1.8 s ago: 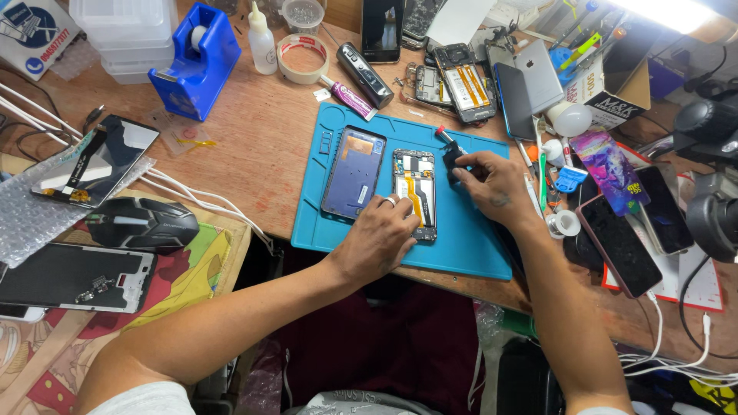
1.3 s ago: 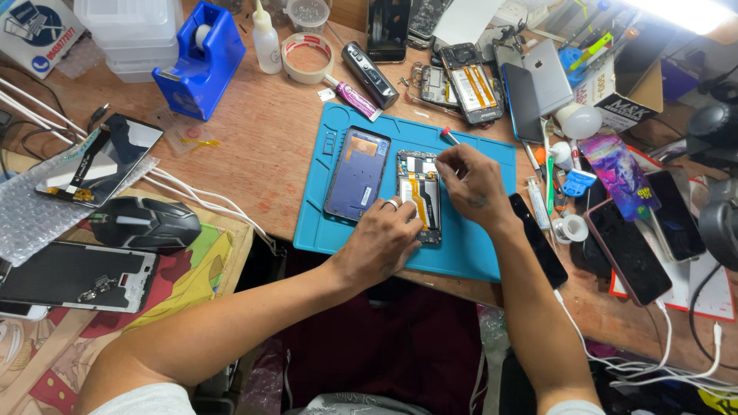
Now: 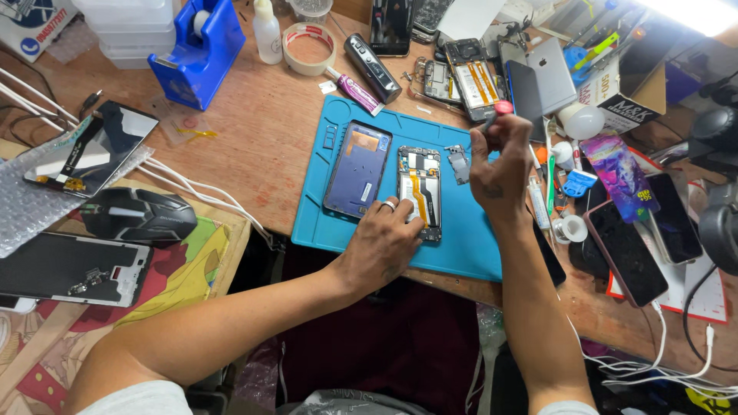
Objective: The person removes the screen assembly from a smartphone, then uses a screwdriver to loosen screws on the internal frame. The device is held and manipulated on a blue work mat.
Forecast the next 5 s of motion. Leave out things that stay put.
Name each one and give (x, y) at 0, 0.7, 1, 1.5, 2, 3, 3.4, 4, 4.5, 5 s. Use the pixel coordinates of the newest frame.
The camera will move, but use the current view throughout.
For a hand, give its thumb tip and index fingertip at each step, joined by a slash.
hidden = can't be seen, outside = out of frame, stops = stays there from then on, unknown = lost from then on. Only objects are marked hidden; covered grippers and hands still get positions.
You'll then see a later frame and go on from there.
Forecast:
red-capped precision screwdriver: (492, 120) (456, 142) (456, 143) (455, 145) (454, 144) (481, 135) (469, 149) (473, 149) stops
right hand: (473, 133)/(494, 119) (439, 154)/(469, 117) (438, 154)/(468, 119) (439, 154)/(469, 118) (434, 153)/(466, 123) (463, 142)/(505, 108) (457, 162)/(471, 131) (455, 154)/(456, 153) (470, 146)/(468, 146) (474, 144)/(467, 136)

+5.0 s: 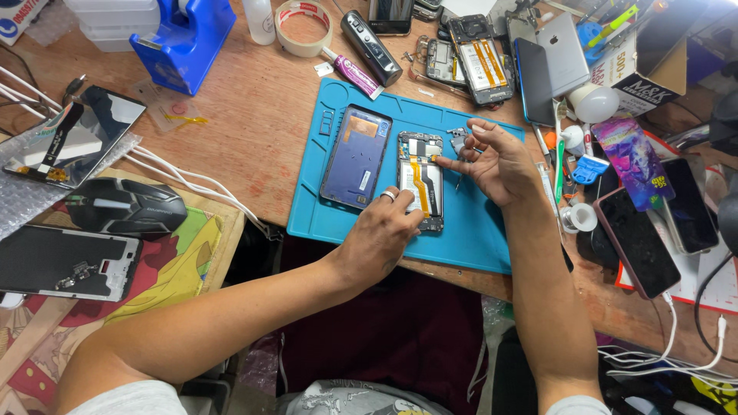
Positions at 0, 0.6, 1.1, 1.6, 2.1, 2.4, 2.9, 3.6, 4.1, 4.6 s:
right hand: (478, 129)/(472, 121) (431, 159)/(439, 146) (433, 157)/(439, 144) (438, 155)/(441, 142) (443, 153)/(445, 142) (444, 152)/(444, 142) (452, 140)/(452, 137) (420, 158)/(419, 155) (421, 155)/(425, 156) (435, 164)/(432, 160)

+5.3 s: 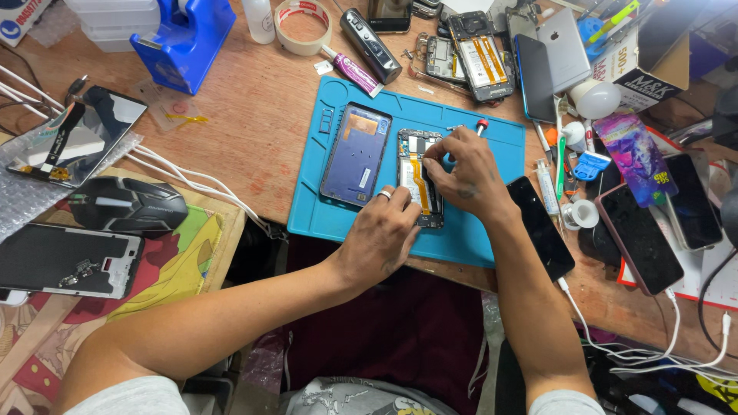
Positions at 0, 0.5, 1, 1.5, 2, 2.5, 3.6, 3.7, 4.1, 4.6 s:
left hand: (414, 230)/(409, 220) (415, 230)/(410, 219) (416, 230)/(409, 221) (414, 230)/(409, 219) (415, 230)/(411, 216) (416, 230)/(411, 217) (416, 229)/(410, 217) (416, 229)/(411, 217) (416, 230)/(411, 216) (404, 223)/(430, 194)
right hand: (426, 161)/(429, 159) (421, 154)/(433, 156) (420, 154)/(435, 156) (420, 150)/(429, 151) (411, 160)/(422, 157) (412, 149)/(426, 153) (432, 144)/(426, 137) (431, 145)/(425, 138) (427, 142)/(421, 139) (425, 134)/(422, 129)

